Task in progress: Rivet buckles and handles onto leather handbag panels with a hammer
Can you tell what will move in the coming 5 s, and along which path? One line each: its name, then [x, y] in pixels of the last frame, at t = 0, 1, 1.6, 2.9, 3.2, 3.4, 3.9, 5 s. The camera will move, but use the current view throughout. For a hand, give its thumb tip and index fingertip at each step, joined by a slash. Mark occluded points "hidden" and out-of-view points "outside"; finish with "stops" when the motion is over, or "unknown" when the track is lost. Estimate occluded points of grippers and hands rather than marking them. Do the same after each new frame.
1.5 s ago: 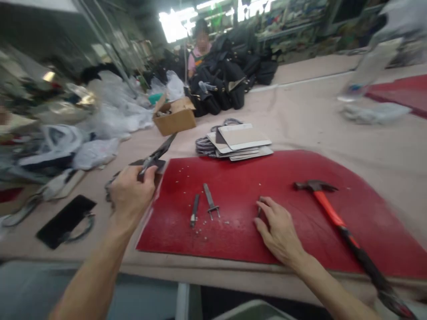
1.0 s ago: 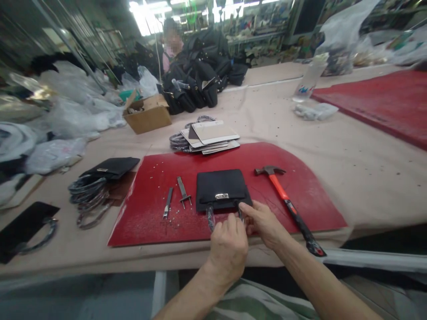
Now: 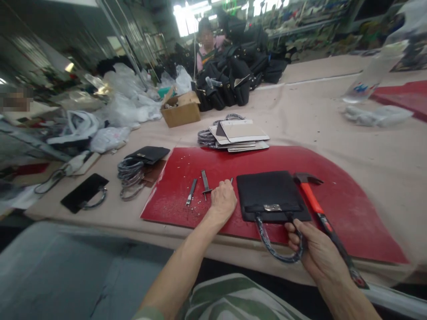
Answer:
black handbag panel with handle: [271, 197] [261, 203] stops
orange and black claw hammer: [320, 216] [320, 216] [320, 216] [320, 216] [320, 216] [320, 216] [315, 212] [406, 204]
two-pronged metal punch: [206, 184] [207, 184] [221, 197] [224, 200] [227, 201] [226, 201] [234, 203] [245, 200]
thin round hole punch: [231, 181] [216, 186] stops
left hand: [231, 189]/[229, 189] [211, 184]/[208, 188] [229, 204]/[228, 200] [234, 207]/[235, 203] [235, 207]/[237, 204] [235, 207]/[238, 205] [238, 209]/[242, 205] [242, 211]/[246, 209]
right hand: [292, 221]/[298, 226] [268, 244]/[264, 227] [265, 236]/[264, 212] [261, 221]/[261, 209] [261, 223]/[261, 208] [275, 223]/[275, 207] [315, 221]/[320, 219] [362, 221]/[354, 238]

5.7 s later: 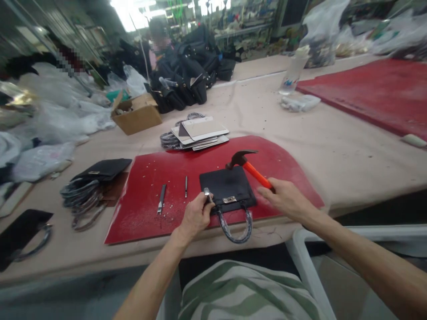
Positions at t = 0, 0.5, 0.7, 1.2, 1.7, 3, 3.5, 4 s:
orange and black claw hammer: [264, 182] [253, 185] [253, 186] [254, 186] [253, 185] [308, 200] [323, 191] [312, 198]
two-pronged metal punch: [208, 196] [197, 202] [201, 207] [219, 190] [226, 191] [234, 192] [247, 187] [248, 188]
left hand: [210, 203]/[213, 198] [206, 203]/[209, 200] [208, 203]/[210, 201] [234, 192]/[236, 188] [240, 193]/[241, 188] [245, 196]/[248, 192] stops
right hand: [258, 187]/[267, 194] [248, 193]/[254, 192] [248, 193]/[254, 193] [254, 195]/[255, 193] [256, 195]/[256, 193] [301, 199]/[303, 215] [321, 195]/[323, 209] [316, 198]/[329, 211]

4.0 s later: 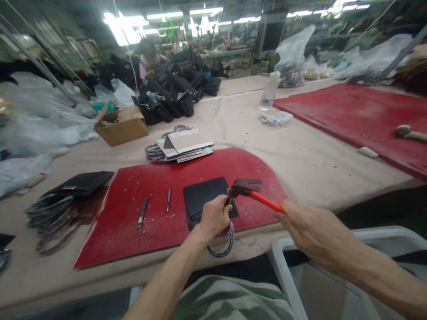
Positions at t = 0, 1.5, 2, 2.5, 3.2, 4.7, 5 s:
orange and black claw hammer: [275, 207] [250, 194] stops
two-pronged metal punch: [229, 197] [154, 180] [156, 189] stops
flat dark chisel punch: [142, 214] [142, 214] [142, 214] [142, 214] [142, 214] [179, 203] [177, 204]
left hand: [227, 205]/[229, 204] [162, 186]/[156, 186] unknown
right hand: [276, 207]/[288, 219] [229, 206]/[223, 207] unknown

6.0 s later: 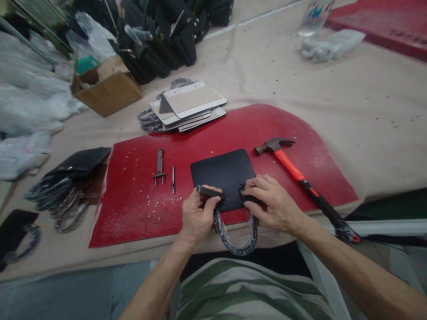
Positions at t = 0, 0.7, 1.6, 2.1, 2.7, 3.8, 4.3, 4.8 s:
orange and black claw hammer: [300, 178] [300, 178] [303, 188] [294, 236] [286, 185] [260, 179] [260, 179] [266, 180]
flat dark chisel punch: [209, 192] [216, 192] [220, 192] [217, 193] [220, 192] [216, 191] [217, 191] [225, 189]
left hand: [216, 195]/[217, 192] [220, 195]/[223, 192] [223, 197]/[225, 193] [223, 197]/[227, 192] [223, 196]/[228, 190] [222, 195]/[224, 191] [222, 194]/[225, 190] [227, 194]/[230, 191]
right hand: [247, 201]/[243, 197] [247, 202]/[243, 198] [292, 191]/[298, 188] [301, 222]/[322, 233] [274, 185]/[286, 199] [254, 184]/[261, 184] [254, 184]/[261, 183] [256, 182]/[264, 189]

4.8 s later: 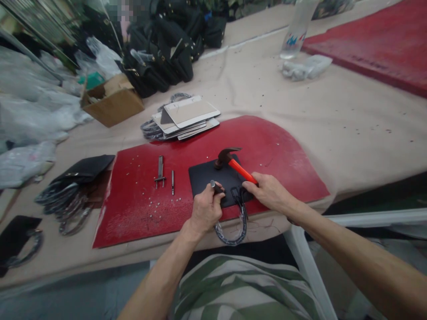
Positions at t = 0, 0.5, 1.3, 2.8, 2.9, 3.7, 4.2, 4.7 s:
orange and black claw hammer: [252, 180] [276, 195] [273, 173] [244, 176] [244, 176] [245, 179] [262, 169] [273, 196]
flat dark chisel punch: [218, 187] [221, 186] [221, 185] hidden [150, 191] stops
thin round hole punch: [173, 182] [173, 182] [173, 182] [170, 172] [182, 182] [212, 186] [219, 187] [220, 187]
left hand: [220, 193]/[223, 190] [221, 192]/[224, 189] [222, 193]/[225, 191] [175, 176]/[174, 181] [185, 176]/[182, 178] [214, 189]/[217, 188] [218, 192]/[224, 193] [219, 192]/[224, 193]
right hand: [245, 182]/[252, 189] [276, 198]/[294, 212] [264, 181]/[272, 192] [238, 181]/[246, 184] [238, 181]/[246, 183] [239, 181]/[246, 183] [257, 173]/[265, 187] [276, 198]/[288, 210]

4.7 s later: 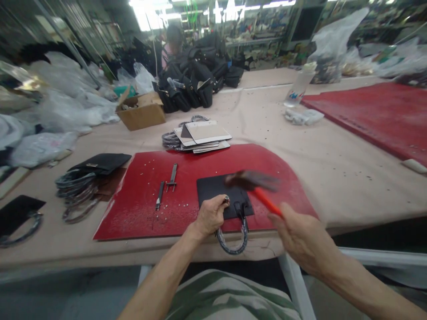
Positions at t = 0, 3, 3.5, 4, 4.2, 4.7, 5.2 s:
black handbag panel with handle: [224, 197] outside [4, 216] stops
black handbag panel with handle: [101, 164] [101, 164] [104, 161] [146, 165] [197, 189] [222, 197] [223, 195]
orange and black claw hammer: [275, 209] hidden hidden [270, 193] stops
thin round hole punch: [226, 200] [189, 189] stops
left hand: [225, 204]/[229, 206] outside [79, 172]/[81, 175] [137, 178]/[138, 185] [204, 221]/[205, 220] [238, 248]/[238, 247] [193, 201]/[194, 202]

